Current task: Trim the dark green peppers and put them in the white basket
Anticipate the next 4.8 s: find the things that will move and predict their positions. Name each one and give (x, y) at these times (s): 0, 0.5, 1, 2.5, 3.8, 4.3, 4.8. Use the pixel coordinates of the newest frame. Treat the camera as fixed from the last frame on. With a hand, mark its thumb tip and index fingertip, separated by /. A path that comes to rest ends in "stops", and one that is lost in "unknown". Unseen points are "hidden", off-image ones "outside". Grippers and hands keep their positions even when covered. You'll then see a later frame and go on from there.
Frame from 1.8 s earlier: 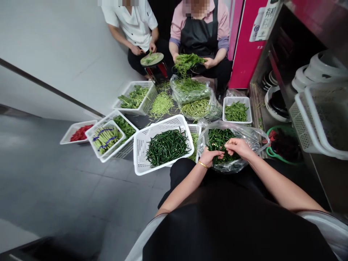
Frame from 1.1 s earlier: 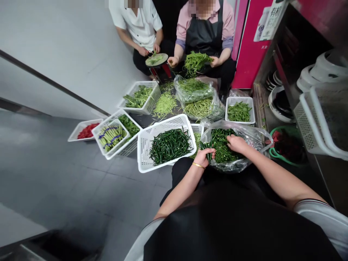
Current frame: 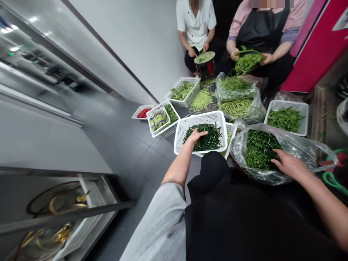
bunch of dark green peppers: hidden hidden hidden hidden (250, 155) (254, 154) (259, 163)
left hand: (207, 132)/(201, 128) (212, 143)/(212, 142) (267, 154)/(264, 154) (278, 168)/(267, 175) (255, 148)/(253, 153) (267, 152)/(259, 155) (272, 169)/(268, 170)
right hand: (272, 159)/(272, 151) (277, 151)/(279, 151) (278, 149)/(278, 151) (276, 152)/(280, 163) (269, 157)/(266, 157) (268, 158)/(271, 159) (265, 155)/(269, 165)

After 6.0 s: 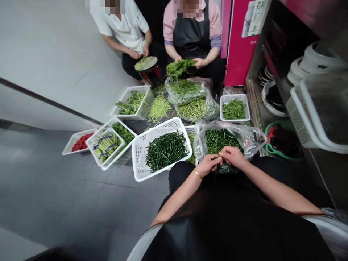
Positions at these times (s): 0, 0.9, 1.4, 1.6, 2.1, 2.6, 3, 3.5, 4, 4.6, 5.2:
bunch of dark green peppers: (216, 162) (211, 158) (215, 151) (216, 155) (205, 155) (217, 164) (205, 155) (208, 152) (210, 158) (205, 153) (211, 155)
left hand: (224, 158)/(222, 165) (214, 150)/(217, 154) (225, 149)/(221, 149) (224, 152)/(220, 156) (211, 149)/(210, 151) (222, 155)/(219, 160) (211, 151)/(211, 151) (216, 147)/(214, 148) (215, 147)/(216, 150) (211, 145)/(211, 146) (217, 151)/(215, 153)
right hand: (219, 154)/(223, 158) (224, 155)/(230, 156) (223, 142)/(224, 145) (221, 149)/(222, 152) (220, 138)/(223, 143) (224, 171)/(229, 174) (218, 140)/(222, 141) (220, 146)/(224, 150) (224, 153)/(227, 157) (218, 153)/(220, 158) (216, 162)/(221, 167)

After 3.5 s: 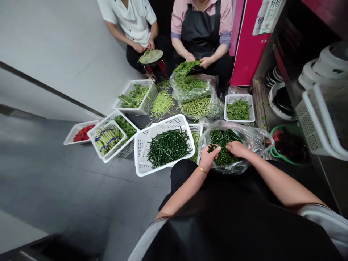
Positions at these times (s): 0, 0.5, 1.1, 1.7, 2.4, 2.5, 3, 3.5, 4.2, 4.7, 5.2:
bunch of dark green peppers: (212, 152) (214, 158) (208, 153) (215, 156) (208, 152) (210, 149) (210, 151) (207, 153) (217, 162) (210, 152) (220, 158)
left hand: (220, 147)/(218, 148) (220, 147)/(220, 150) (216, 145)/(215, 146) (222, 152)/(219, 153) (215, 147)/(214, 147) (219, 145)/(216, 145) (218, 149)/(216, 148) (215, 150)/(213, 149) (225, 155)/(223, 154) (219, 149)/(216, 146) (225, 156)/(224, 154)
right hand: (224, 146)/(227, 150) (228, 154)/(230, 158) (222, 153)/(223, 159) (219, 162)/(224, 168) (222, 138)/(225, 140) (223, 137)/(227, 139) (223, 143)/(227, 143) (229, 140)/(231, 143) (228, 142)/(227, 144) (224, 145)/(224, 143) (223, 160)/(223, 158)

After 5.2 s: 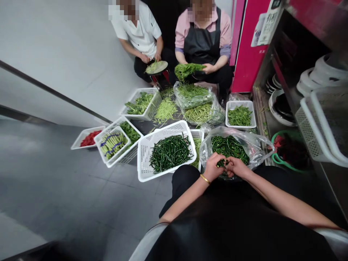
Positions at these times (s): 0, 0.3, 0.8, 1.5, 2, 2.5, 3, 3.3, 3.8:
bunch of dark green peppers: (221, 164) (209, 162) (217, 170) (211, 161) (215, 168) (212, 170) (212, 166) (213, 167) (212, 171)
left hand: (225, 162)/(225, 160) (215, 157)/(212, 158) (222, 163)/(223, 160) (220, 160)/(217, 159) (221, 164)/(218, 161) (219, 165)/(218, 164) (218, 161)/(218, 161) (218, 162)/(221, 160) (217, 163)/(217, 160)
right hand: (224, 166)/(224, 164) (225, 145)/(226, 142) (227, 166)/(225, 170) (226, 148)/(230, 150) (221, 170)/(225, 178) (232, 152)/(237, 153) (229, 154)/(234, 156) (231, 158)/(233, 163) (221, 177)/(231, 180)

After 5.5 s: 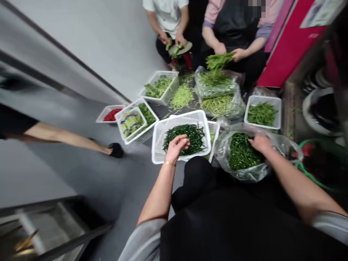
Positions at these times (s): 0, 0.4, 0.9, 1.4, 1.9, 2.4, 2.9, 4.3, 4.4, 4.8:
bunch of dark green peppers: hidden hidden hidden hidden (234, 166) (246, 164) (245, 163) (247, 158) (236, 159) (246, 153)
left hand: (188, 139)/(188, 136) (243, 165)/(242, 162) (239, 159)/(238, 154) (248, 161)/(241, 161) (236, 155)/(237, 162) (254, 157)/(251, 160) (249, 161)/(249, 161) (256, 160)/(255, 158) (245, 152)/(243, 155) (260, 160)/(252, 156)
right hand: (250, 139)/(256, 137) (248, 158)/(242, 152) (263, 144)/(262, 140) (250, 163)/(250, 170) (257, 154)/(256, 150) (251, 152)/(252, 155) (253, 151)/(252, 157) (258, 152)/(259, 156) (255, 158)/(262, 161) (252, 149)/(255, 152)

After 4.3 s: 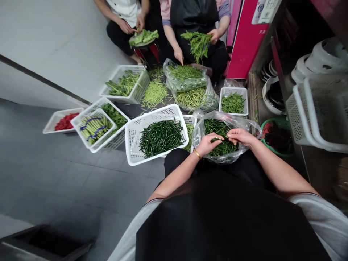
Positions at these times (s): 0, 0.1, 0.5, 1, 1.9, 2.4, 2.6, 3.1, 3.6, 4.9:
bunch of dark green peppers: (215, 141) (207, 143) (214, 137) (213, 153) (209, 146) (204, 138) (201, 143) (201, 141) (202, 146) (200, 143)
left hand: (222, 140)/(221, 139) (213, 136)/(212, 138) (225, 140)/(220, 138) (223, 155)/(219, 152) (217, 136)/(214, 137) (211, 131)/(208, 134) (204, 133)/(206, 133) (205, 133)/(204, 133) (208, 135)/(207, 138) (206, 138)/(204, 139)
right hand: (225, 134)/(227, 138) (225, 140)/(231, 142) (219, 132)/(223, 134) (217, 162)/(221, 167) (215, 146)/(215, 150) (225, 150)/(226, 147) (220, 153)/(220, 149) (226, 131)/(226, 127) (222, 137)/(223, 135) (216, 141)/(222, 141)

